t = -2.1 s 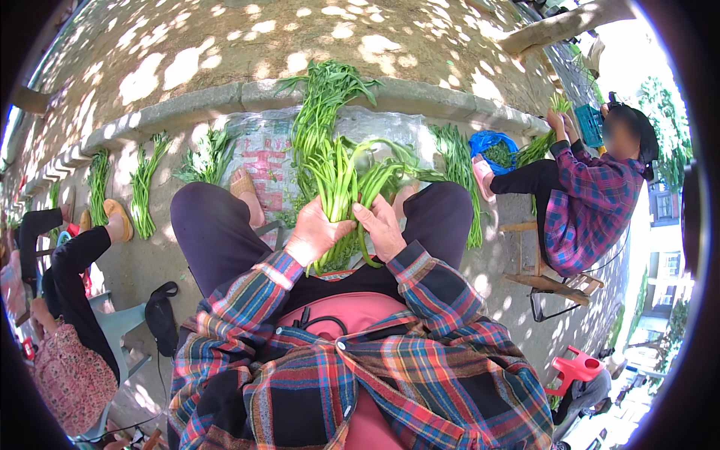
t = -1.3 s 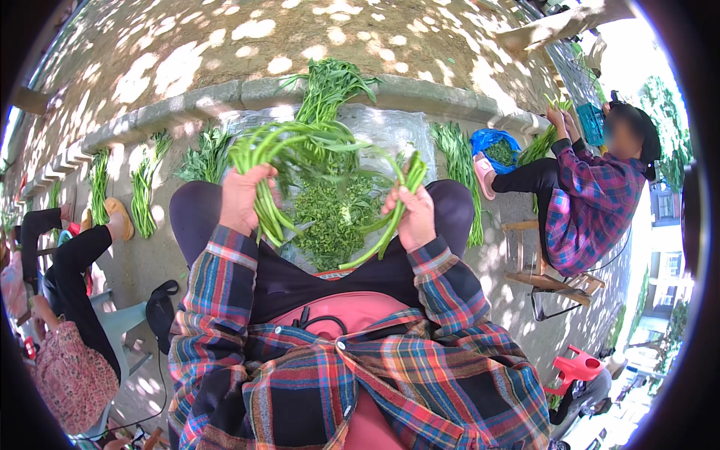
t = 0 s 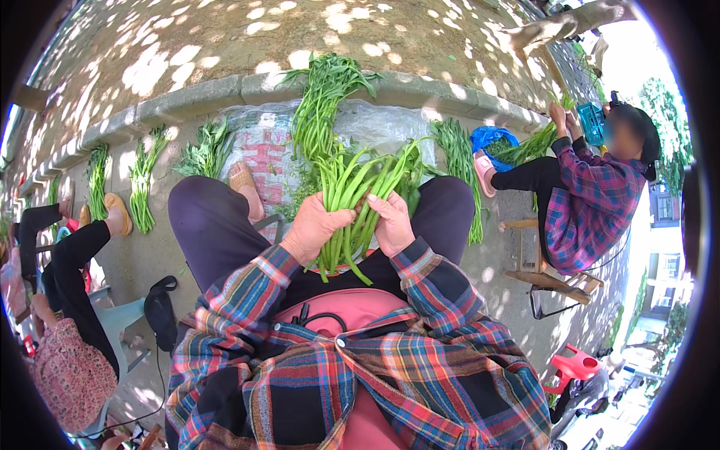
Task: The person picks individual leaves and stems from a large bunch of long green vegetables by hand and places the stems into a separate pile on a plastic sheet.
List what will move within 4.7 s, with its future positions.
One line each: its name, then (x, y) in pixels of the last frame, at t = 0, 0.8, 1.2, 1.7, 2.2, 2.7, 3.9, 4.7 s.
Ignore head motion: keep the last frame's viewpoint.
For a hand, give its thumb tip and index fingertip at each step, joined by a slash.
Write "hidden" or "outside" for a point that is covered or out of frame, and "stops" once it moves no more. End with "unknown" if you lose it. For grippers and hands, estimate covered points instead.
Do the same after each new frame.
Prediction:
bunch of long green vegetable stems: (351, 197) (256, 182) (332, 190) (346, 193) (353, 200) (436, 197) (357, 193) (379, 201)
left hand: (353, 213)/(357, 198) (258, 169)/(264, 161) (344, 203)/(340, 182) (358, 206)/(352, 188) (354, 205)/(358, 195) (222, 149)/(241, 141) (364, 220)/(364, 199) (363, 220)/(359, 208)
right hand: (373, 193)/(368, 188) (429, 181)/(425, 177) (371, 194)/(365, 188) (367, 199)/(361, 188) (367, 202)/(364, 193) (436, 185)/(437, 177) (359, 207)/(359, 188) (373, 197)/(378, 188)

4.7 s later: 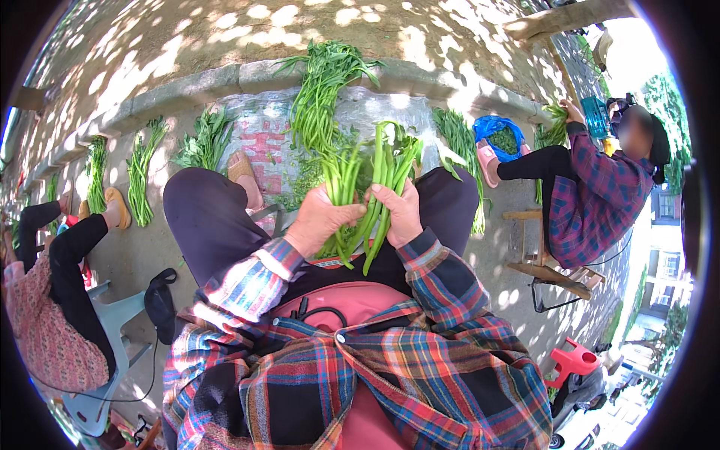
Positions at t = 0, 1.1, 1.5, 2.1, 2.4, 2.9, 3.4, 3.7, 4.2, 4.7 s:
bunch of long green vegetable stems: (380, 189) (418, 188) (363, 184) (368, 191) (388, 186) (403, 182) (373, 188) (370, 187) (383, 190) (419, 186)
left hand: (364, 209)/(359, 197) (297, 167)/(300, 152) (363, 198)/(363, 178) (357, 205)/(361, 184) (287, 162)/(293, 155) (283, 161)/(283, 155) (363, 204)/(361, 186) (366, 210)/(367, 195) (335, 197)/(346, 186) (256, 153)/(262, 145)
right hand: (375, 186)/(380, 175) (413, 179)/(413, 173) (372, 189)/(374, 169) (366, 197)/(362, 179) (383, 187)/(384, 177) (393, 180)/(395, 172) (374, 189)/(375, 170) (365, 197)/(366, 176) (373, 197)/(376, 183) (412, 183)/(412, 171)

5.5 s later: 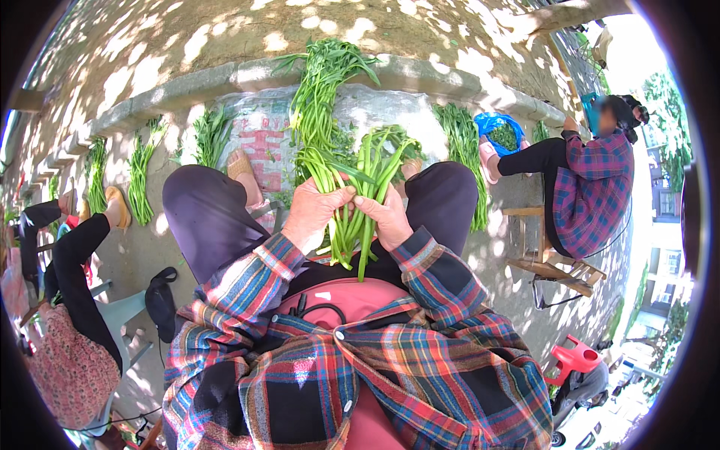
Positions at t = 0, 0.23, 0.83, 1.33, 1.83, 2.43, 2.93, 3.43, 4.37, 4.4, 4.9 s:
bunch of long green vegetable stems: (366, 189) (362, 189) (376, 188) (368, 189) (367, 189) (410, 189) (369, 189) (367, 191) (381, 187) (385, 187) (406, 188)
left hand: (350, 188)/(347, 179) (345, 187)/(347, 181) (325, 177)/(335, 177) (355, 191)/(356, 183) (353, 210)/(363, 195) (246, 149)/(252, 141) (356, 184)/(354, 179) (361, 198)/(355, 189) (311, 171)/(322, 171) (301, 166)/(313, 165) (291, 159)/(303, 157)
right hand: (356, 197)/(355, 177) (357, 201)/(354, 181) (366, 194)/(369, 182) (363, 196)/(356, 179) (364, 196)/(360, 179) (406, 181)/(402, 175) (366, 193)/(363, 173) (364, 193)/(356, 175) (372, 194)/(372, 185) (376, 193)/(376, 184) (402, 181)/(396, 171)

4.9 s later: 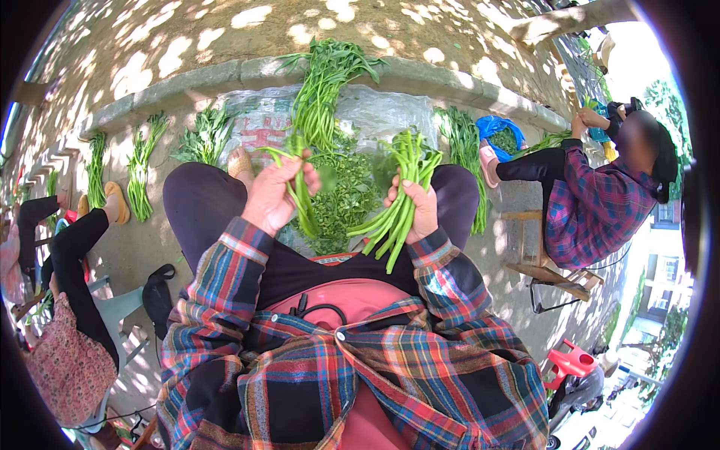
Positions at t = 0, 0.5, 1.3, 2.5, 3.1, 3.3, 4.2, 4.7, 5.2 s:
bunch of long green vegetable stems: (409, 189) (384, 190) (374, 193) (375, 191) (422, 186) (423, 185) (371, 182) stops
left hand: (295, 157)/(306, 155) (343, 187)/(355, 170) (356, 187)/(352, 181) (351, 181)/(360, 181) (267, 141)/(279, 139) (267, 144)/(288, 140) (348, 164)/(356, 157) (352, 180)/(360, 159) (354, 203)/(348, 157)
right hand: (405, 182)/(399, 172) (376, 188)/(375, 183) (365, 197)/(365, 179) (367, 200)/(360, 176) (415, 185)/(419, 173) (415, 184)/(420, 171) (349, 199)/(360, 161) (357, 198)/(360, 165) (356, 201)/(363, 171)

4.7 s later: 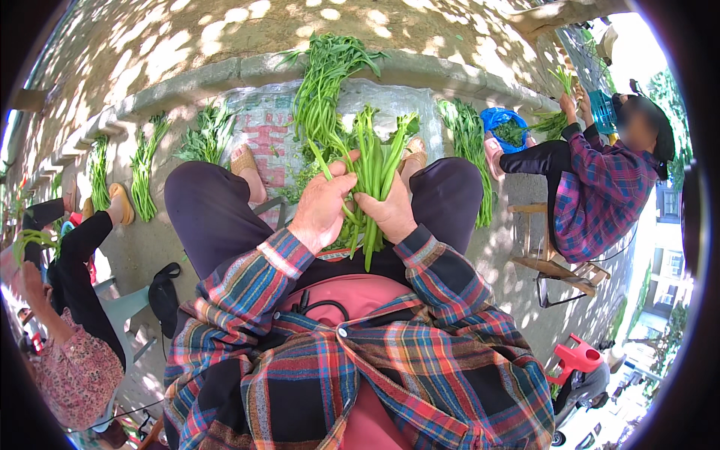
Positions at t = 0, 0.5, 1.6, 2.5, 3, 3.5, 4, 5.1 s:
bunch of long green vegetable stems: (374, 180) (371, 182) (388, 185) (370, 185) (369, 186) (374, 187) (378, 186) (366, 188)
left hand: (352, 176)/(360, 155) (355, 199)/(349, 153) (303, 165)/(308, 158) (341, 166)/(343, 168) (349, 168)/(343, 165) (335, 158)/(348, 165) (268, 129)/(288, 125) (349, 174)/(360, 167)
right hand: (358, 194)/(361, 160) (357, 197)/(364, 166) (377, 189)/(383, 172) (357, 198)/(362, 170) (355, 198)/(357, 169) (363, 198)/(363, 169) (369, 196)/(372, 172) (357, 200)/(357, 172)

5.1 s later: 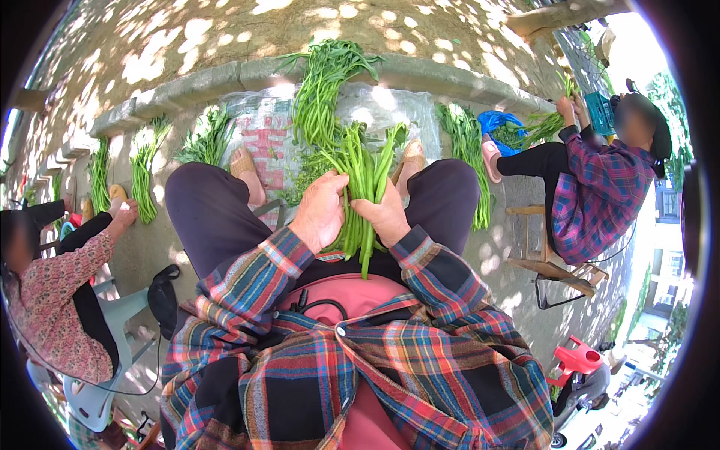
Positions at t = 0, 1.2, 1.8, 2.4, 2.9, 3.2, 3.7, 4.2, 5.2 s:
bunch of long green vegetable stems: (363, 189) (385, 178) (377, 182) (372, 182) (371, 187) (369, 191) (368, 193) (384, 193) (376, 191)
left hand: (346, 175)/(358, 168) (366, 207)/(365, 201) (363, 210)/(361, 208) (327, 167)/(329, 151) (316, 174)/(319, 165) (311, 176)/(315, 168) (310, 161)/(316, 169) (321, 183)/(317, 147) (305, 161)/(311, 162)
right hand: (355, 201)/(354, 173) (374, 184)/(381, 164) (365, 196)/(369, 169) (363, 202)/(363, 174) (365, 202)/(365, 177) (358, 209)/(357, 183) (357, 211)/(356, 180) (375, 208)/(379, 179) (365, 208)/(370, 177)

